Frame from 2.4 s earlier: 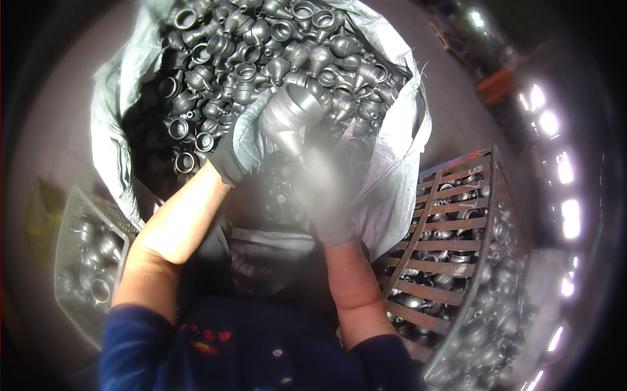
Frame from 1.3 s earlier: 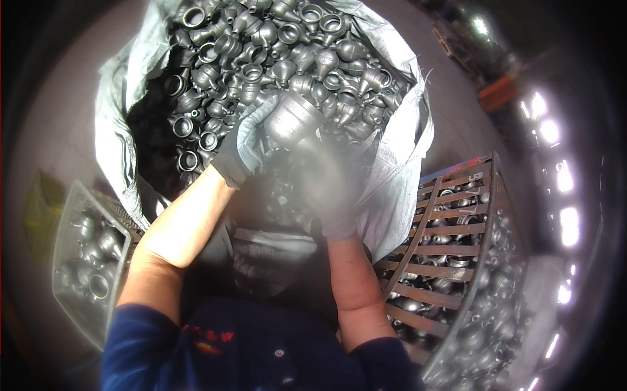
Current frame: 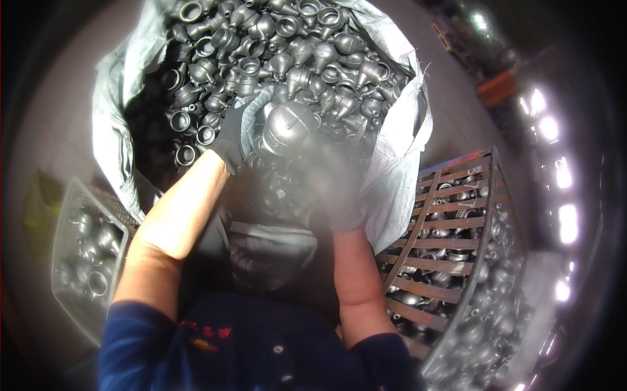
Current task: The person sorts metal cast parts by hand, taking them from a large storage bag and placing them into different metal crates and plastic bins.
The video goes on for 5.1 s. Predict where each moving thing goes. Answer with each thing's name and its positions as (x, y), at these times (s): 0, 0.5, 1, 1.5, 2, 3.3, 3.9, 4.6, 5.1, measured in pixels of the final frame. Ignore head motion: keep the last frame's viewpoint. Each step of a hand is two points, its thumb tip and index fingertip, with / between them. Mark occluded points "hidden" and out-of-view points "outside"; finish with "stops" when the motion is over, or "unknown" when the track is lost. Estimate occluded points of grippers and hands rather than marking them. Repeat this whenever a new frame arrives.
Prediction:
cast metal pipe fitting: (290, 129) (296, 133) (292, 128) (304, 128) (477, 162) hidden hidden hidden hidden
flat metal file: (360, 134) (362, 134) (351, 139) (338, 145) (492, 183) (345, 162) (347, 169) (339, 163) (338, 159)
left hand: (269, 91)/(281, 96) (279, 97)/(287, 100) (276, 95)/(289, 101) (305, 130)/(314, 107) (297, 107)/(310, 112) (211, 172)/(207, 171) (227, 182)/(226, 183) (221, 187)/(221, 183) (266, 144)/(280, 140)
right hand: (326, 155)/(320, 152) (318, 160)/(319, 143) (314, 163)/(309, 159) (331, 160)/(312, 162) (478, 178)/(469, 173) (316, 184)/(304, 179) (319, 189)/(307, 188) (312, 185)/(301, 184) (316, 180)/(321, 167)

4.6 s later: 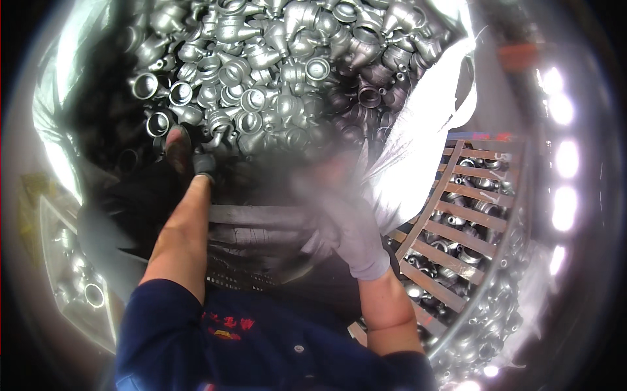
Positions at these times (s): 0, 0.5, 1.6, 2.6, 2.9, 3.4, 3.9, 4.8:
cast metal pipe fitting: hidden (276, 129) (308, 122) (300, 114) (291, 115) (285, 114) (307, 110) (311, 119)
flat metal file: (362, 162) (359, 150) hidden hidden hidden hidden (390, 155) (397, 154)
left hand: (209, 150)/(209, 145) (253, 120)/(273, 110) (272, 88)/(296, 88) (269, 81)/(305, 80) (278, 89)/(303, 80) (259, 68)/(282, 65) (278, 84)/(289, 49) (282, 84)/(292, 67)
right hand: (320, 197)/(303, 187) (326, 182)/(334, 158) (314, 177)/(335, 151) (298, 186)/(325, 158) (293, 200)/(311, 170) (302, 199)/(314, 162) (329, 184)/(332, 156) (343, 177)/(342, 153)

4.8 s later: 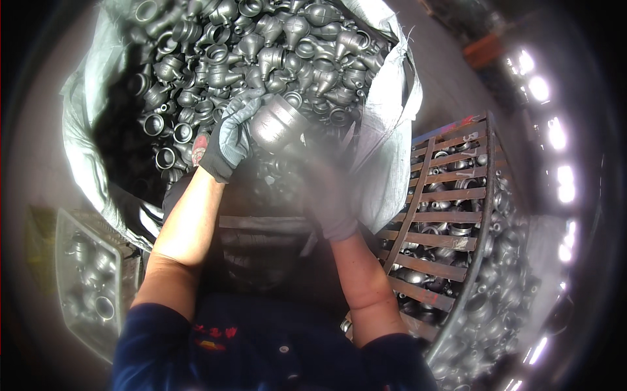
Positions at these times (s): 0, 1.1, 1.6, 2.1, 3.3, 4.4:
cast metal pipe fitting: (278, 125) (276, 139) (278, 158) (508, 180) hidden hidden
flat metal file: (348, 139) (339, 145) (314, 152) hidden (324, 141) (318, 140)
left hand: (254, 103)/(260, 92) (254, 107)/(259, 104) (264, 123)/(276, 113) (211, 85)/(229, 88) (198, 115)/(199, 109) (237, 152)/(229, 142)
right hand: (310, 165)/(307, 148) (311, 164)/(306, 167) (302, 180)/(293, 170) (504, 191)/(500, 185) (300, 160)/(287, 161) (294, 151)/(282, 152)

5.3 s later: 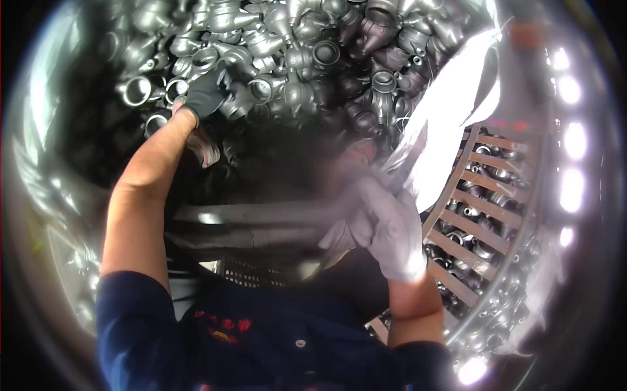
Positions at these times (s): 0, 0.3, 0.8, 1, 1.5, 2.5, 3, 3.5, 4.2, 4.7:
cast metal pipe fitting: (233, 98) (285, 83) (366, 115) (368, 125) (309, 101) (313, 77) (315, 90) (296, 94) (324, 90) (316, 81)
flat metal file: (398, 168) (408, 140) (434, 124) (442, 109) (435, 114) (422, 125) (437, 141) (399, 148) hidden hidden
left hand: (225, 92)/(224, 81) (243, 58)/(233, 47) (281, 118)/(279, 98) (297, 135)/(296, 103) (290, 40)/(338, 57) (262, 40)/(296, 28) (280, 50)/(321, 39) (276, 64)/(323, 60) (296, 58)/(337, 50) (282, 41)/(310, 29)
right hand: (370, 184)/(342, 172) (374, 166)/(352, 157) (415, 145)/(381, 147) (391, 135)/(382, 132) (390, 133)/(387, 104) (351, 172)/(342, 139) (337, 204)/(325, 164) (334, 204)/(318, 166) (360, 179)/(338, 159) (354, 147)/(345, 122)

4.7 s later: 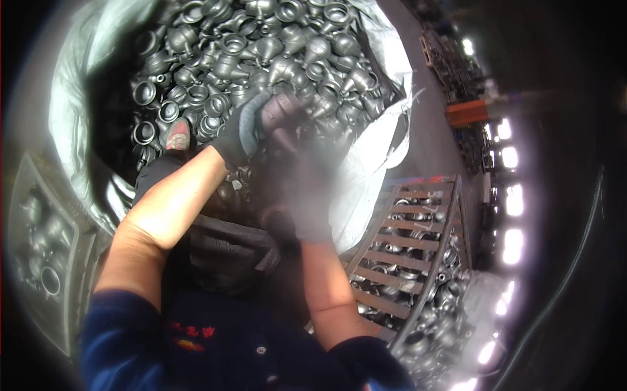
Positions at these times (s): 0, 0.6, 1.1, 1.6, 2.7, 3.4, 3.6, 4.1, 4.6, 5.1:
cast metal pipe fitting: (282, 117) (296, 132) (280, 158) (277, 155) (275, 164) (227, 149) (118, 173) (43, 221) hidden hidden
flat metal file: hidden (358, 148) (366, 165) (372, 181) (330, 146) (307, 145) (301, 145) (283, 145) (297, 153) (324, 171)
left hand: (270, 91)/(285, 89) (273, 106)/(279, 105) (279, 128)/(280, 137) (272, 121)/(279, 128) (283, 131)/(276, 140) (186, 139)/(198, 133) (83, 174)/(93, 160) (29, 234)/(28, 230) (149, 124)/(149, 113) (142, 97)/(142, 96)
right hand: (297, 154)/(293, 144) (323, 159)/(325, 149) (340, 156)/(327, 153) (322, 152)/(328, 140) (299, 162)/(306, 155) (293, 157)/(272, 151) (281, 152)/(257, 146) (267, 158)/(253, 156) (274, 169)/(261, 166) (296, 179)/(279, 177)

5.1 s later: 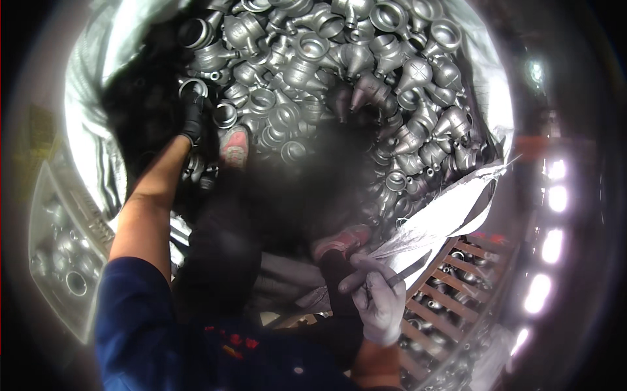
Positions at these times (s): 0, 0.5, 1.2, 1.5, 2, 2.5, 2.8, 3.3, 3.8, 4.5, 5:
cast metal pipe fitting: hidden (243, 111) (356, 230) (355, 236) (350, 209) (342, 207) (345, 197) (339, 218) (21, 209) hidden hidden
flat metal file: (409, 271) (414, 255) (420, 232) (414, 220) (443, 244) (419, 240) (412, 245) (445, 237) (426, 239) (408, 223) hidden
left hand: (195, 93)/(197, 91) (235, 111)/(236, 105) (352, 209)/(359, 189) (337, 228)/(347, 217) (328, 207)/(335, 189) (334, 213)/(343, 203) (324, 205)/(336, 194) (287, 221)/(305, 200) unknown
right hand: (376, 273)/(355, 260) (359, 263)/(350, 246) (387, 240)/(391, 230) (382, 234)/(384, 224) (414, 233)/(400, 220) (375, 222)/(381, 205) (376, 237)/(379, 221) (403, 233)/(396, 217) (406, 236)/(395, 212) (381, 240)/(367, 219) (406, 267)/(389, 247)

